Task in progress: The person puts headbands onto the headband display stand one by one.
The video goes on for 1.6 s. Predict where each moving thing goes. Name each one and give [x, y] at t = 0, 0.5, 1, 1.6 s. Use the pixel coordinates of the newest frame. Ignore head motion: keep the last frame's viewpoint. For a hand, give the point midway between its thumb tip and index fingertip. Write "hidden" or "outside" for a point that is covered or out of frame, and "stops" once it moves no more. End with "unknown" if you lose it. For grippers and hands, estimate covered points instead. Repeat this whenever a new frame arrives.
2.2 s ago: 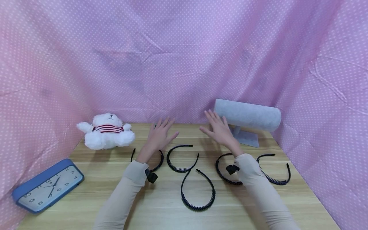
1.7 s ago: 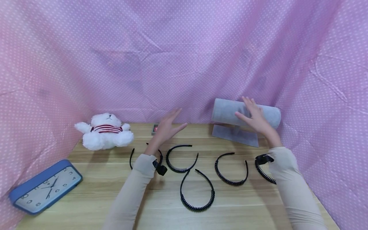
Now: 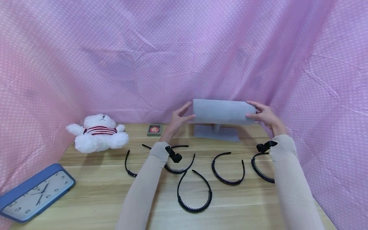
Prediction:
gray headband display stand: [222, 114] [212, 115] [200, 115] [191, 114]
left hand: [192, 109] [187, 109] [178, 110] [168, 110]
right hand: [247, 108] [236, 108] [224, 108] [214, 105]

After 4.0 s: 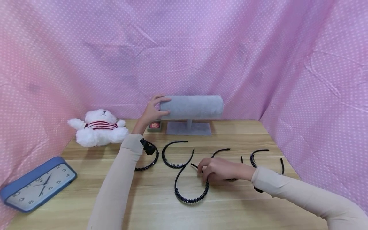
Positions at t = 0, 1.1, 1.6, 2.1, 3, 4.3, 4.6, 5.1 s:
black toothed headband: [191, 201] [193, 160] [198, 133] [214, 111] [237, 97] [227, 93] [224, 98] [222, 104]
right hand: [204, 183] [203, 154] [212, 138] [230, 123] [249, 115] [232, 109] [228, 110] [224, 111]

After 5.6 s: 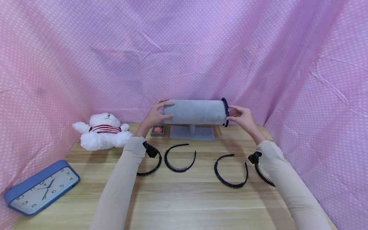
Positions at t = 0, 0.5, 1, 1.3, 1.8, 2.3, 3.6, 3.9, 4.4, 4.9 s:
black toothed headband: [227, 110] [226, 111] [226, 111] [226, 111] [225, 111] [221, 111] [207, 111] [203, 111] [199, 110] [193, 110]
right hand: [227, 112] [226, 108] [227, 102] [227, 101] [225, 102] [221, 104] [206, 107] [201, 107] [197, 106] [191, 105]

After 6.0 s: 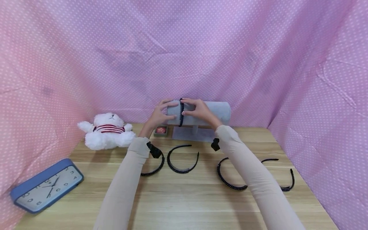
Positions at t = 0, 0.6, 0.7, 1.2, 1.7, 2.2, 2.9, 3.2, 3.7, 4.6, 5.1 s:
black toothed headband: [176, 170] [176, 170] [176, 170] [176, 170] [176, 170] [175, 170] [175, 167] [179, 160] [192, 144] [231, 107] [244, 99]
right hand: [179, 106] [181, 112] [182, 115] [180, 150] [178, 173] [176, 174] [180, 170] [184, 163] [198, 147] [242, 117] [255, 111]

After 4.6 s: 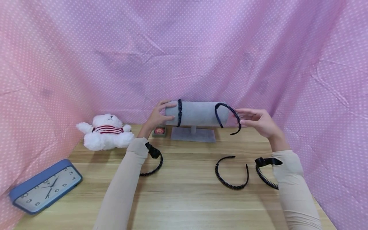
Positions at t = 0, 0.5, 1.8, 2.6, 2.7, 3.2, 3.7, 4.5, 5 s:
black toothed headband: [228, 107] [240, 100] [230, 105] [226, 109] [227, 109] [226, 110] [225, 112] [226, 111] [222, 112]
right hand: [239, 117] [252, 111] [234, 110] [230, 112] [229, 112] [228, 112] [227, 112] [225, 105] [222, 106]

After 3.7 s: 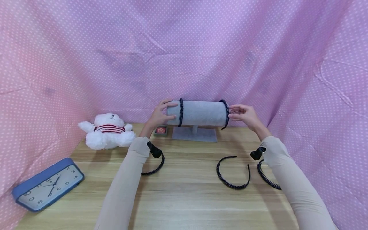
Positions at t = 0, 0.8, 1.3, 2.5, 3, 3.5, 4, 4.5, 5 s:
black toothed headband: [227, 111] [228, 111] [224, 112] [207, 113] [200, 113] [191, 112] [188, 112] stops
right hand: [229, 112] [227, 104] [224, 106] [206, 106] [198, 105] [189, 105] [185, 106] stops

